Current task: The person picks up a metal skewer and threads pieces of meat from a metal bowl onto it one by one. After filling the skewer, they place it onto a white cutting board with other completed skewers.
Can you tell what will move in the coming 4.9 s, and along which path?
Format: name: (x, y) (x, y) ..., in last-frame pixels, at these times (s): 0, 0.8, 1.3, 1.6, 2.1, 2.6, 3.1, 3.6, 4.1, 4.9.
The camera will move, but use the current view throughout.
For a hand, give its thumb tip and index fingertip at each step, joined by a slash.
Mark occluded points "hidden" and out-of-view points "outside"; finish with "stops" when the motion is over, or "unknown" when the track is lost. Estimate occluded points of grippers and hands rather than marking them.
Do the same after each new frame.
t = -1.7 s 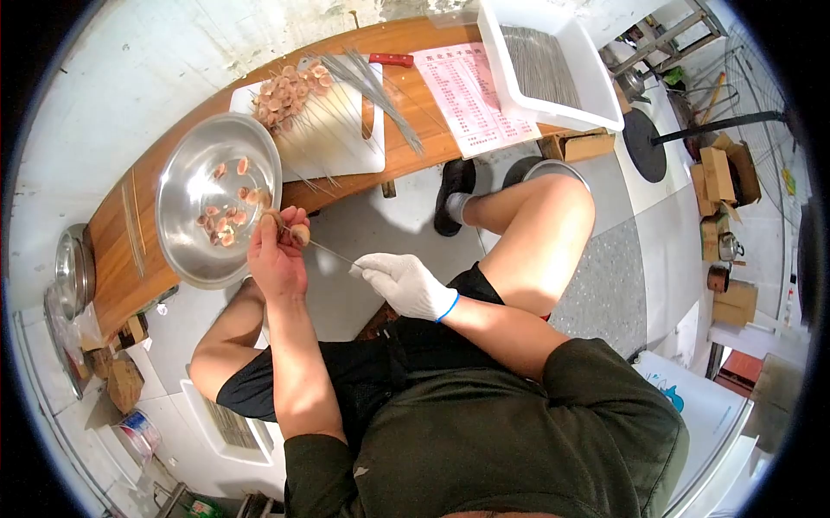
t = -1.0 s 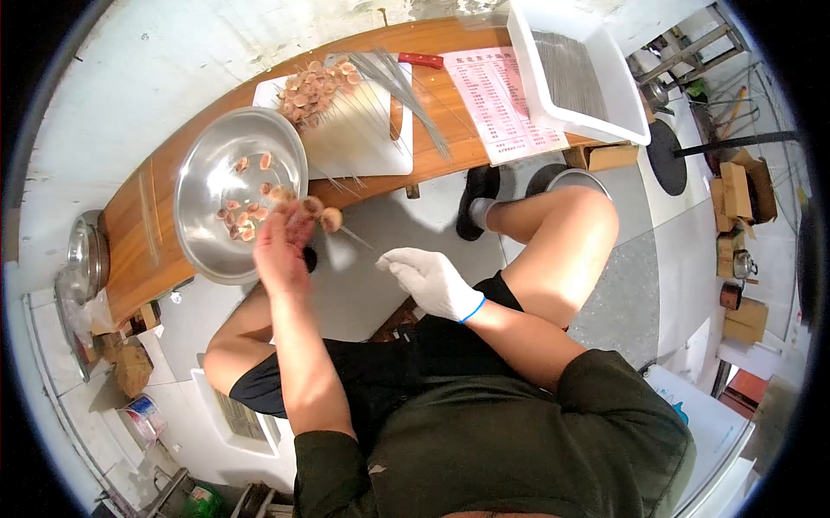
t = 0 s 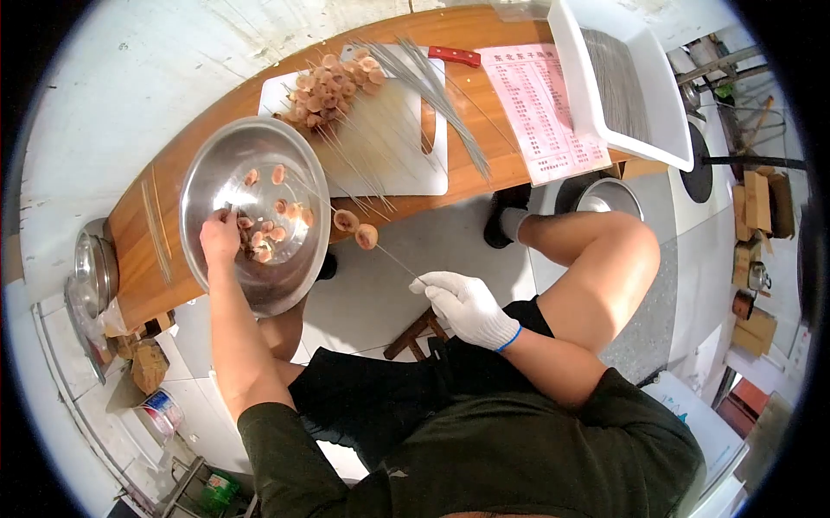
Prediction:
metal skewer with meat slices: (367, 238) (363, 246) (344, 299) (343, 307) stops
round meat slice: (227, 214) (242, 217) (253, 262) (251, 267) stops
left hand: (232, 211)/(226, 212) (232, 213)/(236, 209) (242, 269)/(252, 253) (241, 274)/(247, 257) stops
right hand: (432, 293)/(418, 291) (431, 301)/(420, 297) (429, 334)/(418, 323) (431, 339)/(421, 328) stops

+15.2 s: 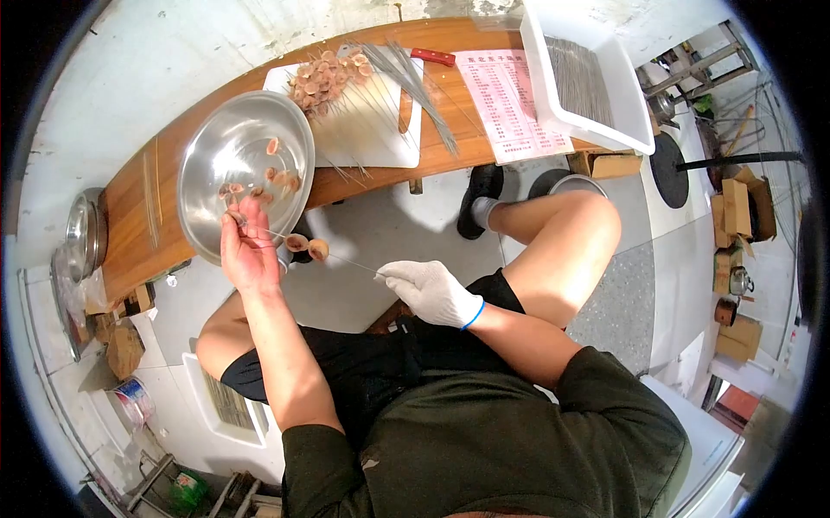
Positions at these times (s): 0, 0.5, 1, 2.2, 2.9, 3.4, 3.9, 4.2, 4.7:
metal skewer with meat slices: (311, 247) (314, 249) (315, 249) (320, 243) (320, 242) (322, 238) stops
round meat slice: (235, 216) (241, 214) (246, 213) (251, 208) (257, 208) (261, 207) (261, 207) (263, 205) (271, 202)
left hand: (223, 220)/(234, 206) (230, 216)/(240, 206) (235, 218)/(243, 205) (243, 216)/(257, 203) (250, 215)/(266, 203) (254, 215)/(271, 202) (257, 209)/(272, 197) (254, 211)/(267, 199) (262, 208)/(277, 199)

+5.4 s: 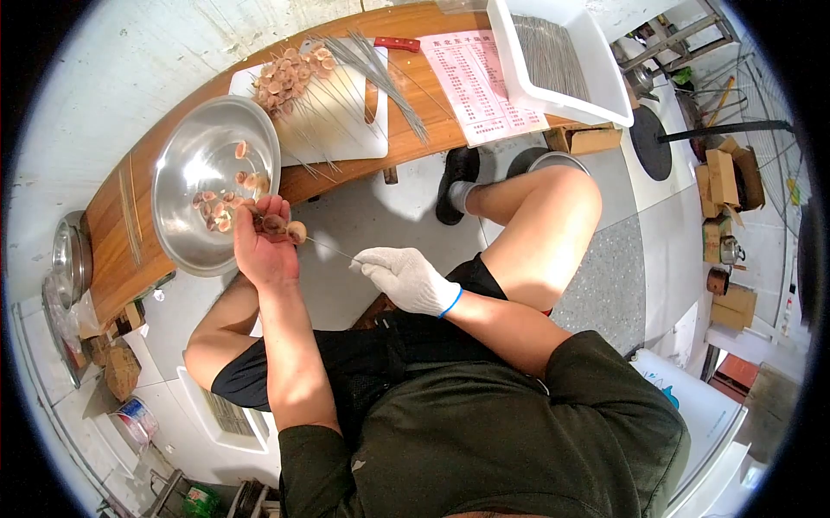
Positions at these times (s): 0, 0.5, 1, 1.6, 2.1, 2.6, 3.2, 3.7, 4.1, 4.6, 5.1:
metal skewer with meat slices: (293, 232) (292, 225) (296, 205) (298, 198) (328, 93) (319, 76) hidden hidden hidden hidden hidden
round meat slice: (244, 206) (243, 202) (239, 180) (237, 181) hidden hidden hidden hidden hidden hidden hidden
thin metal skewer: hidden hidden hidden hidden hidden hidden hidden hidden (376, 74) (376, 73) (269, 181)
left hand: (240, 211)/(254, 203) (240, 208)/(254, 193) (296, 203)/(300, 195) (295, 197)/(305, 191) (186, 216)/(194, 204) (163, 194)/(174, 183) (157, 196)/(167, 183) (159, 194)/(169, 182) (174, 188)/(185, 178) (179, 185)/(191, 177) (214, 176)/(226, 173)
right hand: (370, 270)/(360, 265) (366, 261)/(354, 261) (363, 252)/(349, 253) (365, 247)/(353, 250) (362, 128)/(355, 129) (338, 100)/(338, 108) (393, 95)/(404, 94) (395, 86)/(403, 88) (404, 88)/(414, 94) (410, 87)/(407, 100) (346, 202)/(347, 210)

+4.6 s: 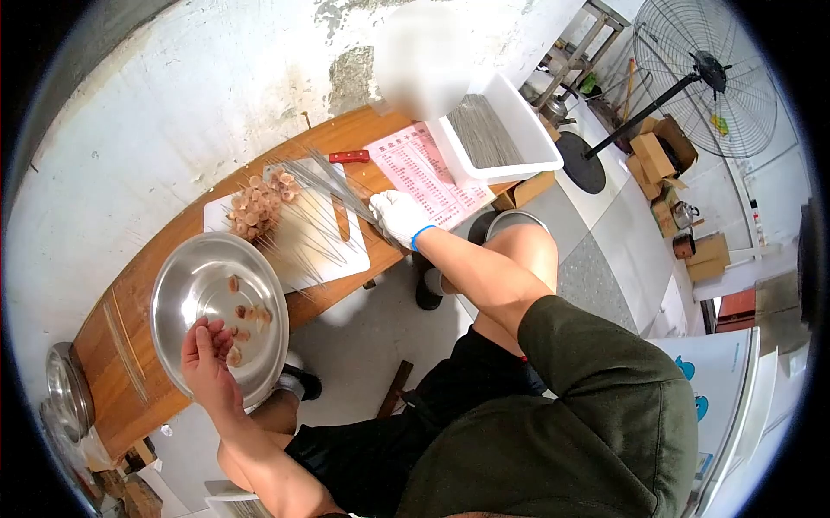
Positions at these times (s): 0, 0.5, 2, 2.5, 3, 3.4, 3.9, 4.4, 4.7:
thin metal skewer: (344, 193) (292, 316) (321, 340) (332, 353) (332, 317) (325, 309) (315, 327) (314, 356) (316, 362)
round meat slice: hidden hidden hidden hidden hidden (199, 334) (205, 327) (222, 352) (224, 359)
left hand: (199, 328)/(206, 319) (237, 318)/(247, 313) (302, 335)/(308, 334) (302, 346)/(307, 344) (232, 337)/(239, 333) (199, 338)/(192, 335) (203, 323)/(200, 320) (217, 360)/(216, 344) (219, 369)/(219, 352)
right hand: (375, 200)/(376, 212) (366, 320)/(366, 326) (381, 333)/(369, 333) (397, 366)/(383, 369) (398, 345)/(382, 349) (390, 336)/(376, 339) (383, 342)/(371, 341) (397, 366)/(382, 357) (402, 369)/(387, 361)

